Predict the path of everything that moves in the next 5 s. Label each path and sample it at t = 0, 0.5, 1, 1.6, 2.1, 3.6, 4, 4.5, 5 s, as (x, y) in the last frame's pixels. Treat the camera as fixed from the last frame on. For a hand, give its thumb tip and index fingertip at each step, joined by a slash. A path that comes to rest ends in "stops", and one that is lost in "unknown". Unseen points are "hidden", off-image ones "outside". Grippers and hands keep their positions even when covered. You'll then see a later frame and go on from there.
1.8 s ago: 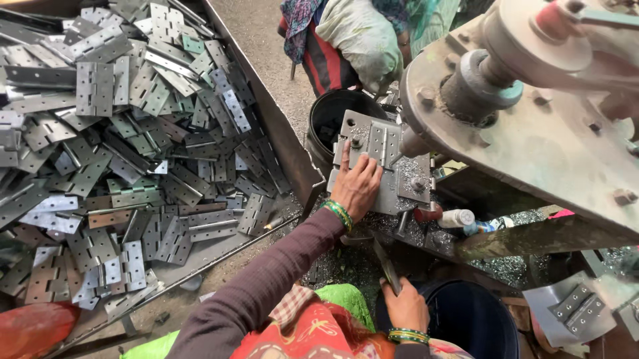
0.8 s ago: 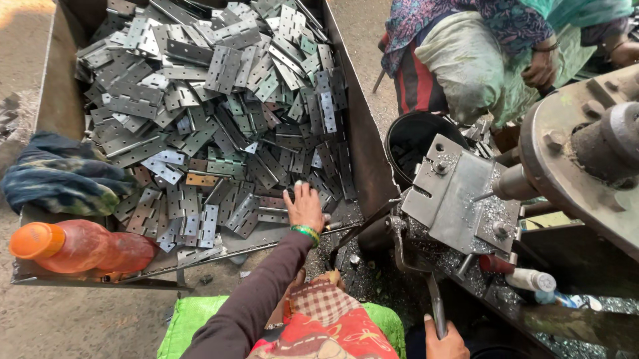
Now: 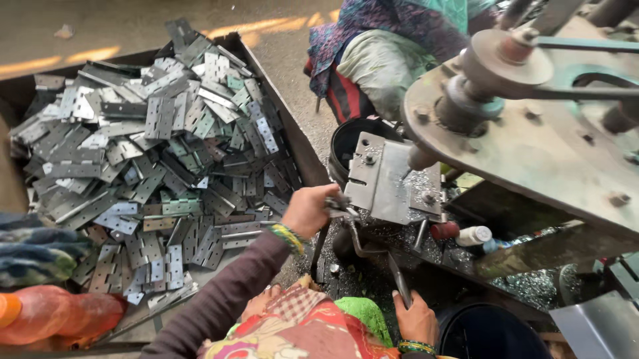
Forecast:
steel butt hinge: (340, 206) (385, 203) (386, 207) (389, 208) (384, 203) (390, 194) (394, 183) (394, 185) (396, 176)
metal drill press lever: (399, 279) (396, 276) (390, 268) (389, 264) (394, 277) (400, 278) (398, 281) (396, 283) (406, 275)
left hand: (328, 210)/(341, 195) (357, 207)/(377, 202) (341, 238)/(351, 224) (361, 216)/(357, 207) (360, 226)/(377, 198) (378, 206)/(383, 190) (387, 196)/(390, 178) (385, 196)/(387, 185) (387, 187)/(386, 180)
right hand: (396, 291)/(405, 300) (393, 288)/(402, 297) (387, 281)/(396, 287) (387, 279)/(395, 285) (391, 289)/(401, 293) (403, 302)/(415, 301) (397, 304)/(410, 299) (398, 306)/(411, 300) (408, 298)/(419, 294)

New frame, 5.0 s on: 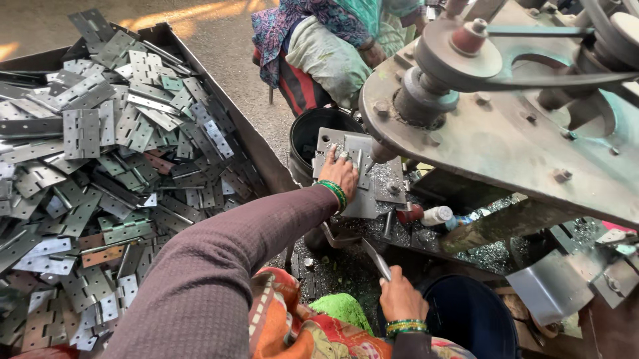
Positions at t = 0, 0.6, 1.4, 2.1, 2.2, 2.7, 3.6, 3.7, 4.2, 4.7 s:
steel butt hinge: (358, 168) (360, 165) (361, 166) (358, 155) (360, 154) (361, 157) (356, 170) (357, 184) (362, 215) (364, 209)
left hand: (351, 178)/(349, 171) (353, 176)/(351, 168) (353, 182)/(350, 172) (354, 172)/(354, 161) (354, 172)/(354, 160) (355, 171)/(357, 159) (348, 198)/(346, 166) (347, 209)/(350, 176) (354, 216)/(362, 207) (351, 211)/(360, 197)
right hand: (382, 283)/(392, 277) (383, 284)/(393, 279) (373, 292)/(384, 283) (374, 288)/(386, 279) (379, 283)/(389, 277) (377, 288)/(388, 278) (382, 277)/(391, 272) (380, 275)/(390, 270) (375, 272)/(387, 269) (375, 272)/(386, 270)

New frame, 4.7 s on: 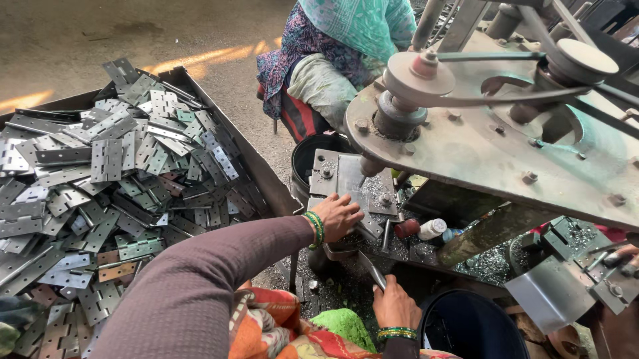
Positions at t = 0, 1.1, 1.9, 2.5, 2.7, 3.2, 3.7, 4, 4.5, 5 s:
steel butt hinge: (363, 225) (354, 209) (354, 203) (358, 196) (357, 195) (357, 193) (356, 185) (355, 187) (357, 185) (356, 177)
metal drill press lever: (373, 271) (375, 270) (372, 286) (375, 282) (374, 278) (372, 285) (374, 283) (377, 273) (373, 283) (371, 288)
left hand: (351, 228)/(359, 213) (348, 228)/(346, 208) (345, 215)/(349, 197) (351, 207)/(352, 193) (348, 207)/(352, 192) (350, 205)/(351, 189) (350, 196)/(349, 186) (348, 198)/(347, 186) (351, 196)/(351, 184) (352, 188)/(351, 184)
right hand: (378, 288)/(388, 286) (381, 288)/(391, 288) (375, 307)/(386, 298) (379, 304)/(389, 295) (380, 298)/(391, 293) (375, 305)/(386, 296) (377, 306)/(387, 294) (382, 293)/(393, 289) (378, 303)/(388, 294) (373, 310)/(383, 300)

